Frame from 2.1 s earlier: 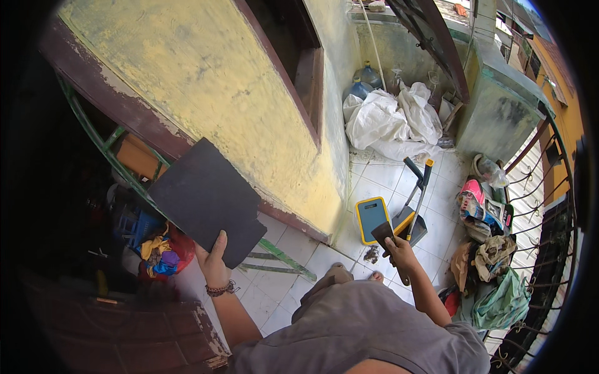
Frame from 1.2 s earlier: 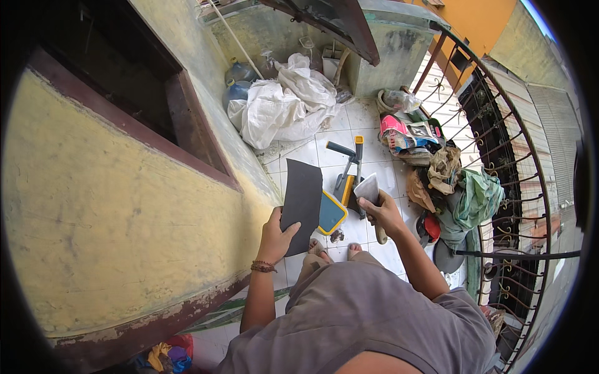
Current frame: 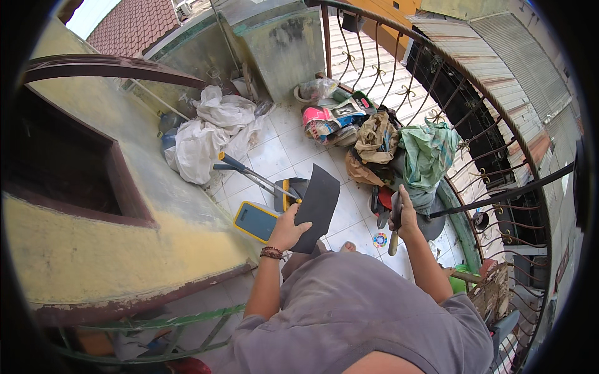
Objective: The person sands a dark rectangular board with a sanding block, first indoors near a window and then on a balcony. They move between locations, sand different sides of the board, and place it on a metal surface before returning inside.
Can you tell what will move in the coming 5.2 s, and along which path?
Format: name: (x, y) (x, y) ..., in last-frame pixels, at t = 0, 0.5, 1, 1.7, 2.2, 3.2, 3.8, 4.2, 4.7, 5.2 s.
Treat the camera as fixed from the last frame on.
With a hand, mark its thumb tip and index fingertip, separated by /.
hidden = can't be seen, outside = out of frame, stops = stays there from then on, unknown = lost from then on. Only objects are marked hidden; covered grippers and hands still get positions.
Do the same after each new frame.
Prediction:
black sandpaper sheet: (316, 208) (342, 143) (264, 71) (215, 19) (214, 1) outside outside outside outside outside
putty knife with cream handle: (396, 220) (398, 210) (346, 115) (275, 20) (246, 15) stops
left hand: (310, 223)/(301, 208) (334, 157)/(329, 148) (266, 81)/(263, 76) (222, 26)/(216, 24) (218, 9)/(214, 7) (229, 9)/(227, 9) (236, 12)/(235, 13) stops
right hand: (401, 186)/(393, 206) (399, 200)/(393, 207) (342, 118)/(343, 119) (273, 23)/(274, 25) (247, 19)/(248, 14) outside outside outside outside outside

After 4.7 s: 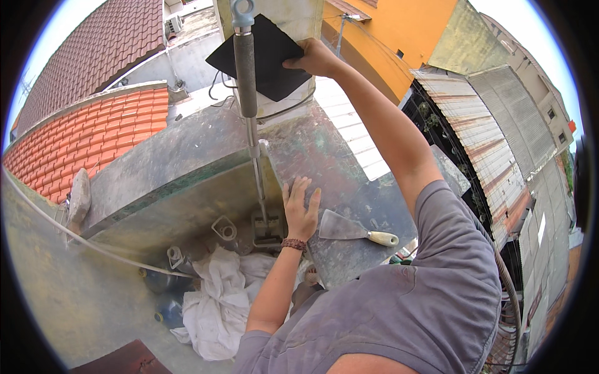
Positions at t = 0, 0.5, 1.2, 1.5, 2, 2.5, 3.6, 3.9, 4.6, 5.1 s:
black sandpaper sheet: (262, 58) (332, 110) (271, 45) (267, 70) (268, 76) (290, 81) hidden hidden hidden hidden
putty knife with cream handle: (357, 231) (357, 231) (357, 231) (357, 231) (357, 231) (357, 231) (400, 287) (438, 304) (447, 335) (454, 373)
left hand: (318, 192)/(311, 181) (316, 189)/(312, 181) (312, 190)/(311, 183) (312, 190)/(311, 184) (310, 190)/(310, 184) (305, 189)/(302, 180) (384, 219)/(369, 201) (439, 255)/(425, 258) (453, 296)/(442, 300) (465, 351)/(454, 350)
right hand: (287, 60)/(289, 51) (349, 112)/(351, 107) (294, 55)/(295, 46) (290, 77)/(290, 65) (295, 75)/(294, 61) (352, 167)/(350, 150) (398, 296)/(410, 287) (429, 315)/(442, 309) (440, 341)/(440, 341) outside

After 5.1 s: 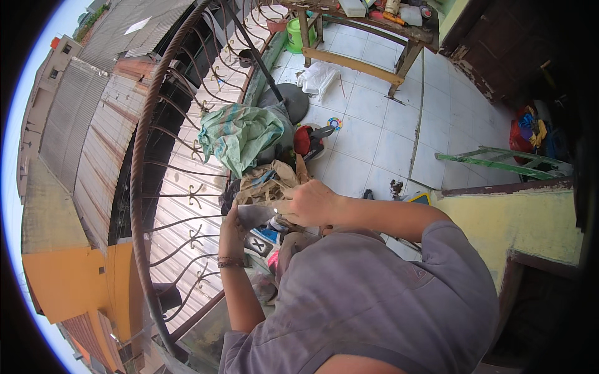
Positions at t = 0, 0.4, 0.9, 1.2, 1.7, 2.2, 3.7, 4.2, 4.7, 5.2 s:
putty knife with cream handle: (269, 212) (330, 133) (392, 65) (432, 60) (494, 65) (501, 121) (523, 173) (539, 193) (536, 200) (530, 247)
left hand: (231, 205)/(246, 207) (297, 115)/(290, 120) (367, 27)/(373, 37) (418, 27)/(417, 34) (481, 39)/(477, 41) (505, 60)/(503, 55) (544, 139)/(542, 140) (543, 156)/(542, 156) (541, 171)/(539, 169) (534, 199)/(533, 196)
right hand: (288, 214)/(285, 205) (342, 142)/(344, 137) (405, 73)/(398, 83) (443, 69)/(437, 76) (498, 70)/(493, 77) (499, 118)/(495, 121) (524, 171)/(518, 173) (540, 188)/(535, 190) (537, 196)/(533, 198) (531, 241)/(527, 246)

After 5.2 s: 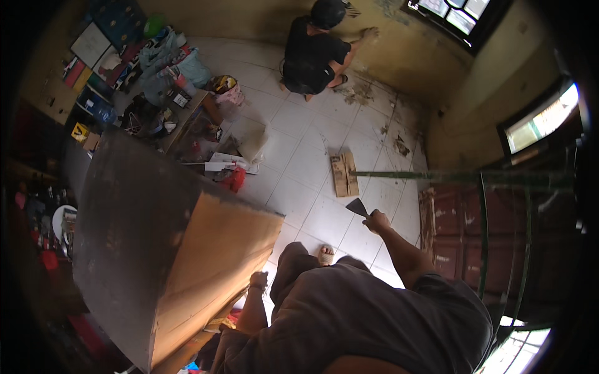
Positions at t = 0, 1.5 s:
putty knife with cream handle: (362, 212) (240, 32)
left hand: (267, 272)/(267, 277) (212, 11)/(220, 13)
right hand: (361, 223)/(371, 217) (243, 31)/(249, 32)

